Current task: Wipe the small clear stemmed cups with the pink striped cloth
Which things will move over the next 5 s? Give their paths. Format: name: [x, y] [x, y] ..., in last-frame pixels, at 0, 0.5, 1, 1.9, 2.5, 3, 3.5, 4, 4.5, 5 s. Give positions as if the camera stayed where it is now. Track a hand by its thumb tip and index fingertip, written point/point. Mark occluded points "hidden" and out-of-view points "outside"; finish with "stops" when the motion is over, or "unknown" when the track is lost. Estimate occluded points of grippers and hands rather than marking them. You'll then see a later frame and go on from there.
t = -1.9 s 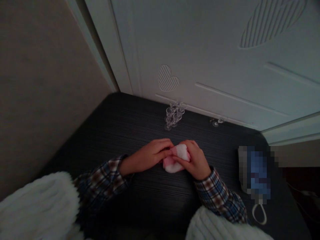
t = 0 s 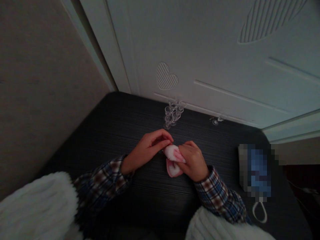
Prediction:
pink and white striped cloth: [174, 159] [182, 152] [180, 154] [190, 146] [185, 147] [173, 155] [172, 164] [171, 171] [171, 165] [174, 159]
left hand: [172, 142]/[173, 145] [171, 143]/[172, 135] [162, 133]/[163, 137] [170, 137]/[171, 133] [173, 147]/[172, 136] [173, 151]/[173, 148] [172, 148]/[172, 148] [174, 149]/[172, 150] [172, 149]/[174, 146] [173, 146]/[174, 139]
right hand: [170, 158]/[169, 150] [175, 149]/[176, 145] [180, 149]/[178, 142] [202, 136]/[191, 132] [198, 133]/[198, 129] [184, 140]/[184, 142] [177, 147]/[177, 150] [178, 149]/[178, 152] [181, 144]/[180, 145] [181, 144]/[179, 140]

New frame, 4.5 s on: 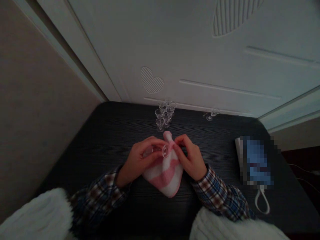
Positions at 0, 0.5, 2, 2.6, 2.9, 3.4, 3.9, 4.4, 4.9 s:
left hand: [165, 152]/[166, 149] [165, 149]/[166, 142] [167, 153]/[166, 152] [167, 154]/[166, 153] [167, 154]/[167, 154] [167, 156]/[166, 155] [168, 157]/[167, 155] [167, 154]/[166, 151] [164, 150]/[166, 145]
right hand: [173, 146]/[172, 147] [173, 146]/[171, 142] [171, 153]/[172, 160] [171, 157]/[174, 162] [171, 153]/[174, 159] [168, 154]/[169, 149] [166, 157]/[166, 149] [166, 157]/[166, 150] [172, 148]/[172, 139]

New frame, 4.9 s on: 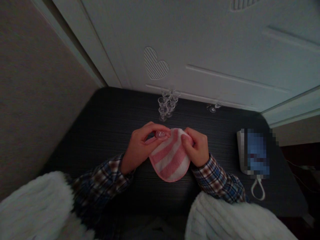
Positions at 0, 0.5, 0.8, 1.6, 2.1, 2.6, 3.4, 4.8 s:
pink and white striped cloth: [170, 155] [171, 153] [172, 150] [168, 147] [169, 146] [164, 142] [171, 139] [172, 139]
small clear stemmed cup: [161, 135] [163, 135] [164, 136] [160, 132] [160, 131] [160, 135] [167, 136] [169, 133]
left hand: [167, 138]/[169, 133] [169, 139]/[161, 133] [171, 141]/[169, 132] [167, 136]/[163, 133] [166, 133]/[162, 133] [168, 137]/[164, 135] [170, 142]/[168, 140] [167, 135]/[169, 136]
right hand: [174, 137]/[175, 128] [175, 137]/[175, 127] [179, 135]/[178, 132] [173, 138]/[171, 133] [188, 130]/[171, 131] [171, 138]/[172, 136] [180, 133]/[182, 134] [180, 133]/[182, 134]

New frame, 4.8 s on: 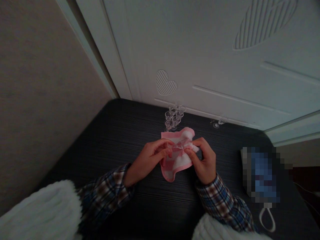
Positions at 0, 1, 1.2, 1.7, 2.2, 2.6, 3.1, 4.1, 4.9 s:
small clear stemmed cup: [175, 147] [177, 148] [177, 149] [176, 144] [177, 145] [175, 146] [175, 149] [172, 152] [173, 140]
left hand: [173, 149]/[174, 150] [176, 152]/[173, 152] [174, 150]/[170, 152] [173, 146]/[175, 141] [176, 151]/[175, 147] [168, 139]/[168, 155] [176, 152]/[172, 150] [174, 155]/[171, 153] [173, 147]/[173, 151]
right hand: [186, 149]/[187, 150] [184, 146]/[182, 140] [184, 147]/[182, 140] [187, 146]/[186, 139] [187, 145]/[187, 143] [184, 149]/[186, 150] [183, 151]/[183, 152] [182, 154]/[181, 153] [191, 149]/[191, 142]

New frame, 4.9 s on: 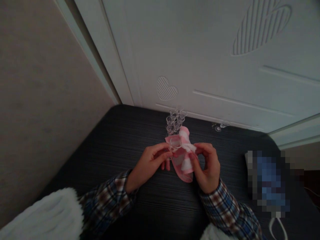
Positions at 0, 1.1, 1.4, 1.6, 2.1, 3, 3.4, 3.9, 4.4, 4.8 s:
pink and white striped cloth: [182, 155] [179, 159] [180, 160] [181, 160] [180, 162] [180, 171] stops
small clear stemmed cup: [174, 145] [174, 151] [173, 150] [174, 148] [173, 152] [176, 155] [177, 156] [170, 153] [164, 153] [166, 152]
left hand: [175, 152]/[175, 157] [173, 156]/[174, 157] [173, 155]/[174, 155] [173, 152]/[173, 156] [174, 157]/[173, 161] [173, 159]/[175, 160] [174, 160]/[176, 162] [169, 153]/[174, 153] [172, 155]/[174, 156] [176, 155]/[176, 156]
right hand: [193, 154]/[194, 147] [181, 152]/[183, 146] [183, 149]/[184, 143] [187, 150]/[186, 153] [184, 154]/[184, 158] [184, 151]/[185, 154] [183, 151]/[185, 154] [181, 156]/[179, 149] [181, 158]/[177, 147] [188, 158]/[180, 149]

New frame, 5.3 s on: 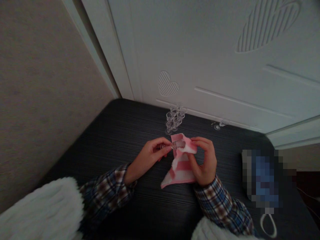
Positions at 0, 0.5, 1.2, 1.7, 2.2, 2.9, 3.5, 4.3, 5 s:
left hand: [174, 147]/[173, 150] [173, 149]/[174, 152] [176, 151]/[175, 155] [176, 156]/[175, 149] [174, 150]/[173, 147] [173, 145]/[173, 144] [173, 151]/[171, 148] [173, 150]/[172, 144] [172, 147]/[171, 148]
right hand: [192, 152]/[190, 143] [190, 152]/[184, 150] [184, 151]/[184, 153] [185, 152]/[183, 154] [189, 148]/[187, 152] stops

